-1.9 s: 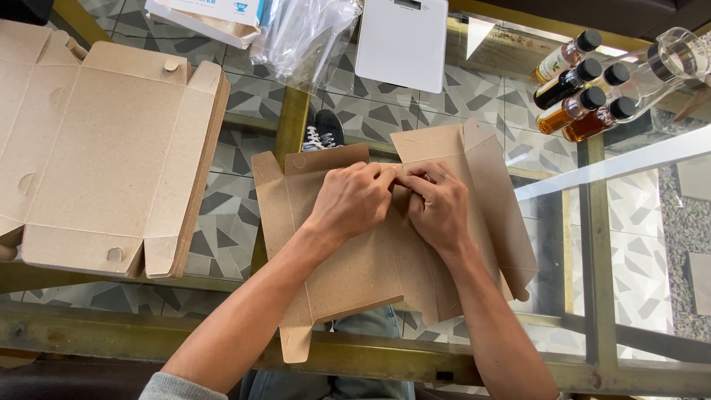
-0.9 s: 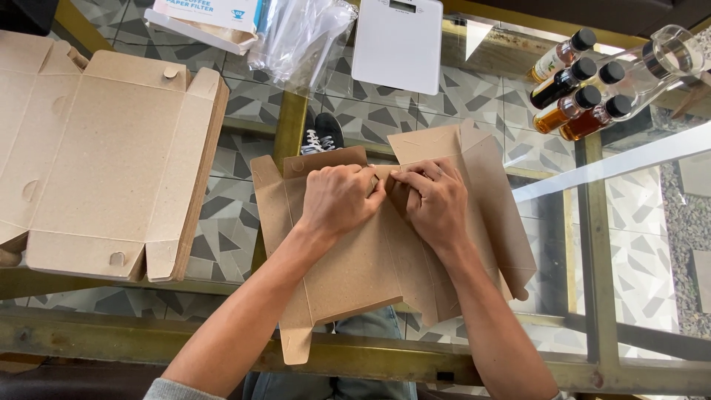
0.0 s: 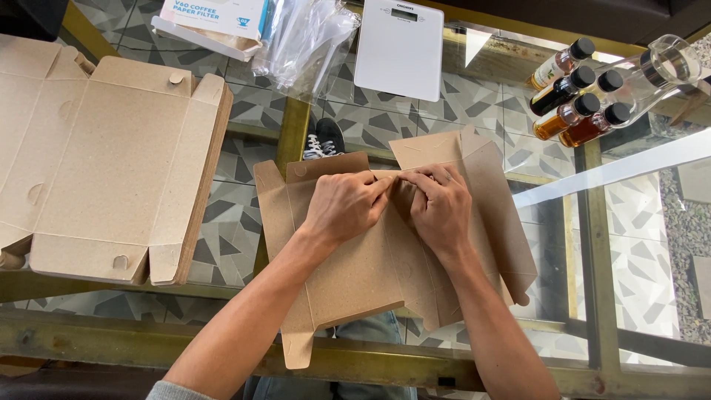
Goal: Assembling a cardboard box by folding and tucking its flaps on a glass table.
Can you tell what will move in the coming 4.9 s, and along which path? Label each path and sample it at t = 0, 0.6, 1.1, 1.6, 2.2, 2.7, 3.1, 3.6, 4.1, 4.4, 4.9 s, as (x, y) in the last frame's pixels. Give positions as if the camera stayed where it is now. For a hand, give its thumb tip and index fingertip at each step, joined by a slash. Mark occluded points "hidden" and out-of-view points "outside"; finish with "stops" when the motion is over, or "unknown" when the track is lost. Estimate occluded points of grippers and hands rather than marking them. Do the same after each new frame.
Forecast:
left hand: (384, 190)/(388, 185) (390, 206)/(387, 205) (389, 216)/(388, 202) (389, 214)/(384, 209) (389, 203)/(388, 203) (389, 209)/(385, 211) stops
right hand: (423, 180)/(398, 178) (422, 180)/(397, 178) (413, 180)/(390, 174) (404, 193)/(374, 175) (428, 178)/(399, 175) (400, 193)/(374, 177) (423, 179)/(397, 177) (401, 194)/(372, 176) (402, 186)/(377, 172) (400, 190)/(377, 171) (403, 185)/(381, 172)

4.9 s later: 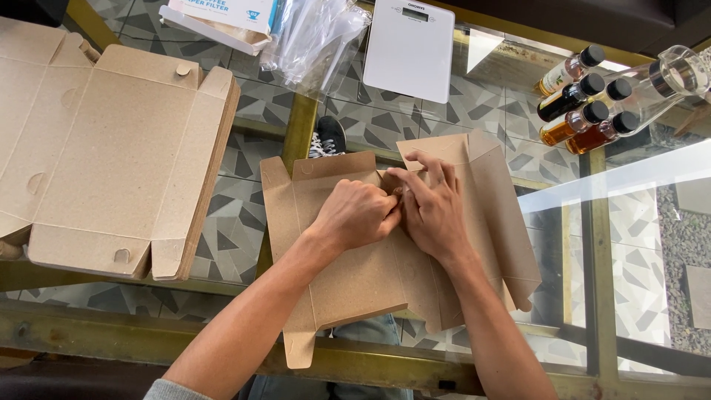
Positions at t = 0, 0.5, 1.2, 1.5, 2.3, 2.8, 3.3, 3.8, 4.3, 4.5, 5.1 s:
right hand: (411, 186)/(389, 172) (417, 189)/(392, 173) (400, 194)/(382, 171) (403, 189)/(384, 170) (405, 187)/(383, 172) (409, 184)/(390, 171) (417, 180)/(398, 174) (403, 189)/(381, 171) (420, 181)/(402, 176) (423, 182)/(406, 176) (408, 182)/(387, 170)

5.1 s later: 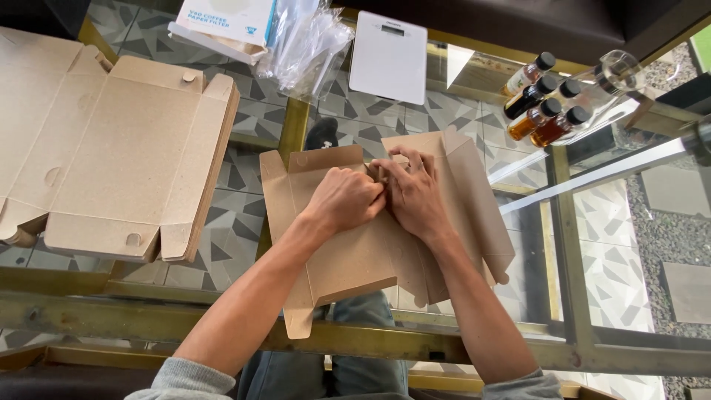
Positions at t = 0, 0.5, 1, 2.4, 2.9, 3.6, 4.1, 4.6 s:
brown cardboard box blank: (387, 224) (385, 224) (385, 225) (385, 221) (382, 223) (387, 266) (369, 298) (366, 309)
left hand: (381, 200)/(370, 202) (378, 186)/(374, 183) (380, 185)/(375, 183) (366, 161)/(373, 156) (341, 160)/(330, 144) (306, 237)/(309, 238) (281, 318)/(281, 311) (300, 358)/(305, 313)
right hand: (392, 172)/(372, 162) (395, 174)/(382, 166) (395, 175)/(380, 164) (410, 164)/(403, 158) (478, 219)/(471, 215) (433, 302)/(448, 316) (431, 309)/(460, 315) (431, 308)/(461, 299)

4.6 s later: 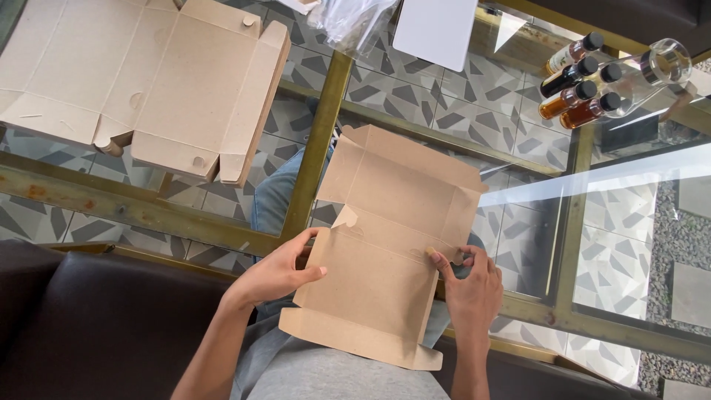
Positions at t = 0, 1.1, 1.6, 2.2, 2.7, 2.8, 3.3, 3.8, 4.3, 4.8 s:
brown cardboard box blank: (382, 244) (385, 170) stops
left hand: (328, 269)/(333, 239) (388, 271)/(365, 224) (383, 271)/(392, 256) (396, 257)/(399, 228) (397, 253)/(402, 238) (395, 227)/(401, 219) (419, 308)/(436, 273) (415, 300)/(436, 266) (431, 304)/(442, 261) (434, 299)/(436, 260)
right hand: (436, 253)/(463, 251) (400, 104)/(411, 104) (394, 137)/(402, 128) (385, 145)/(397, 134) (387, 152)/(399, 134) (386, 152)/(399, 135) (377, 159)/(398, 132) (376, 160)/(398, 132) (375, 162)/(398, 134) (391, 152)/(398, 135)

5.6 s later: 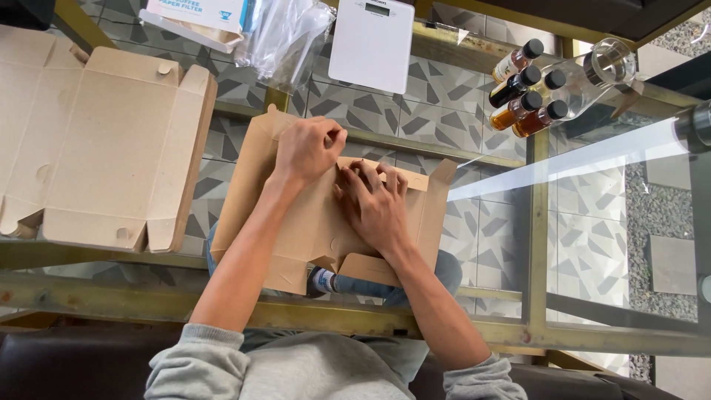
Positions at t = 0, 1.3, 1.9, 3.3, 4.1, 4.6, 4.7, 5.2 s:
left hand: (341, 134)/(339, 139) (355, 151)/(348, 139) (345, 151)/(348, 140) (343, 161)/(345, 145) (360, 154)/(354, 137) (360, 153)/(355, 136) (354, 153)/(354, 137) (342, 153)/(339, 144)
right hand: (342, 192)/(343, 171) (343, 193)/(347, 172) (348, 192)/(349, 172) (356, 197)/(349, 178) stops

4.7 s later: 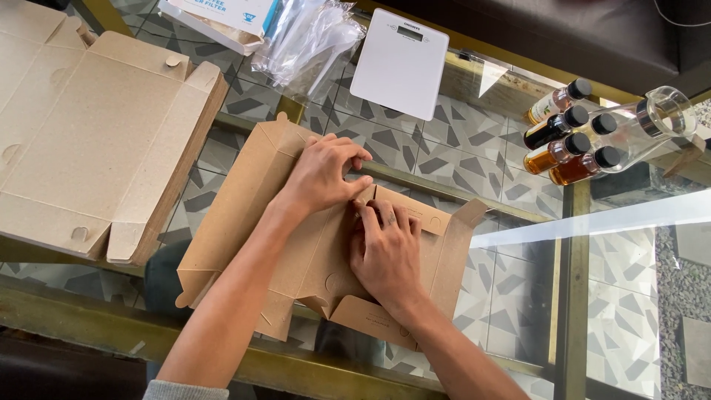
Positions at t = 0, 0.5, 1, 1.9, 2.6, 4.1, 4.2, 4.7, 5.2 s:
left hand: (367, 180)/(369, 163) (353, 178)/(350, 168) (375, 187)/(342, 188) (370, 183)/(354, 163) (368, 184)/(355, 161) (343, 180)/(350, 158) (348, 181)/(353, 159) (372, 183)/(359, 162) (365, 180)/(359, 163)

